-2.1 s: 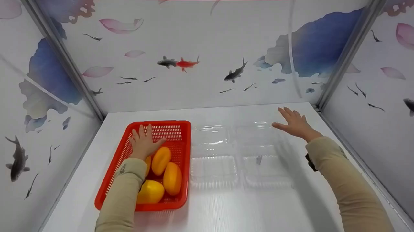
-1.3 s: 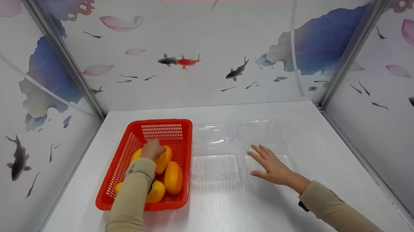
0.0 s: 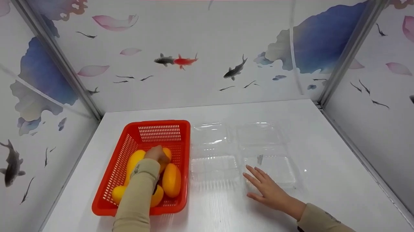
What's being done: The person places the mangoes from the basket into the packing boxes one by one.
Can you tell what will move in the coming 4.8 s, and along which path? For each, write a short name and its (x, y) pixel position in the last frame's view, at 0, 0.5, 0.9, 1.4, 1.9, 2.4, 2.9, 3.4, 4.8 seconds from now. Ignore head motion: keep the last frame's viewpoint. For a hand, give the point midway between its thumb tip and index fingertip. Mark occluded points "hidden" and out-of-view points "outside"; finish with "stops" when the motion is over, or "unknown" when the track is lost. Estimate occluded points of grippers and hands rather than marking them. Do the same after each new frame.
small orange mango: (162, 160) (162, 159) (162, 158) (159, 151) (163, 139) (187, 133) (217, 149) (226, 161) (229, 164)

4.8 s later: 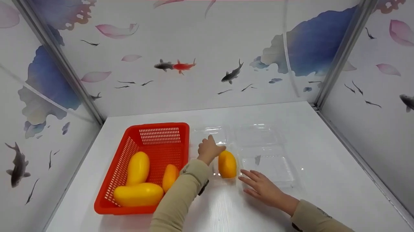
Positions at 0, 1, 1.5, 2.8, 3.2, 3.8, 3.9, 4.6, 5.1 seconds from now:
large yellow mango: (138, 169) (138, 169) (138, 169) (138, 169) (138, 169) (138, 169) (139, 166) (140, 166) (142, 157)

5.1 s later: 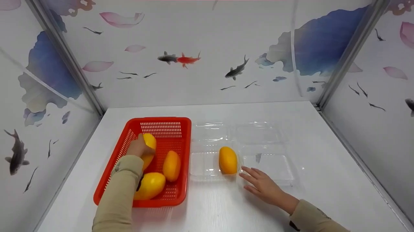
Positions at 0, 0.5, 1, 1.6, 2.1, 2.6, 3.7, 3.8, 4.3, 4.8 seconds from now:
large yellow mango: (148, 151) (161, 139) (188, 134) (211, 148) (210, 154) (212, 157) (214, 162) stops
left hand: (152, 143) (168, 129) (196, 123) (218, 138) (215, 145) (215, 151) (217, 154) (217, 155) (217, 166) (214, 169)
right hand: (244, 180) (244, 180) (244, 180) (244, 180) (244, 180) (244, 180) (247, 182) (248, 182) (249, 182) (250, 167)

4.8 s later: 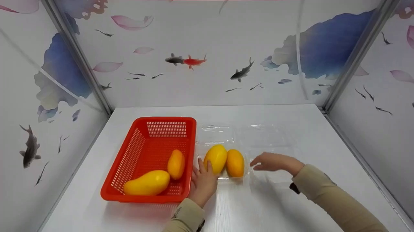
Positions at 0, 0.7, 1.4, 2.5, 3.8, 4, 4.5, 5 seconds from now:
small orange mango: (235, 163) (235, 163) (235, 163) (235, 163) (235, 163) (235, 163) (240, 155) (240, 156)
clear plastic clamshell box: (220, 155) (221, 155) (226, 154) (228, 160) (228, 162) (228, 162) (225, 156) (225, 156)
right hand: (254, 167) (248, 138) (251, 137) (261, 143) (259, 173) (258, 173) (254, 163) (255, 162)

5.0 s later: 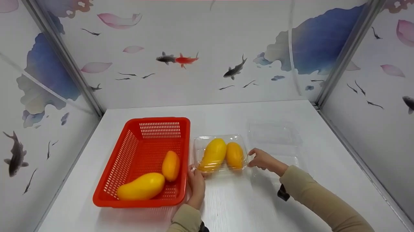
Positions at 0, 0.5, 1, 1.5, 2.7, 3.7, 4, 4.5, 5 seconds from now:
small orange mango: (235, 156) (234, 155) (234, 155) (234, 155) (234, 155) (230, 145) (227, 139) (225, 133) (224, 132)
large yellow mango: (213, 156) (213, 154) (213, 154) (213, 154) (213, 154) (209, 143) (208, 137) (206, 130) (205, 132)
clear plastic clamshell box: (220, 156) (220, 155) (220, 154) (220, 154) (216, 154) (216, 143) (214, 137) (212, 132) (212, 131)
left hand: (199, 166) (213, 164) (232, 168) (229, 169) (225, 167) (221, 154) (218, 148) (217, 139) (217, 137)
right hand: (250, 161) (253, 157) (258, 161) (252, 164) (249, 167) (261, 160) (270, 161) (287, 153) (307, 151)

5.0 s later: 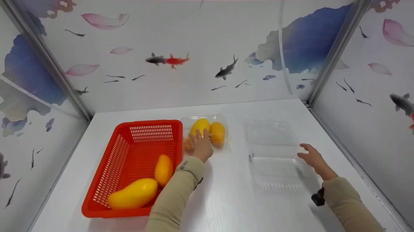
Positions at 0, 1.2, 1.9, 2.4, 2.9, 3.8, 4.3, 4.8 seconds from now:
clear plastic clamshell box: (276, 155) (268, 158) (264, 157) (252, 159) (231, 163) (213, 164) stops
left hand: (210, 139) (153, 138) (145, 144) (146, 147) (155, 149) (165, 160) (170, 161) (172, 161)
right hand: (300, 150) (290, 153) (291, 149) (279, 150) (257, 152) (241, 152) (239, 153) (245, 160)

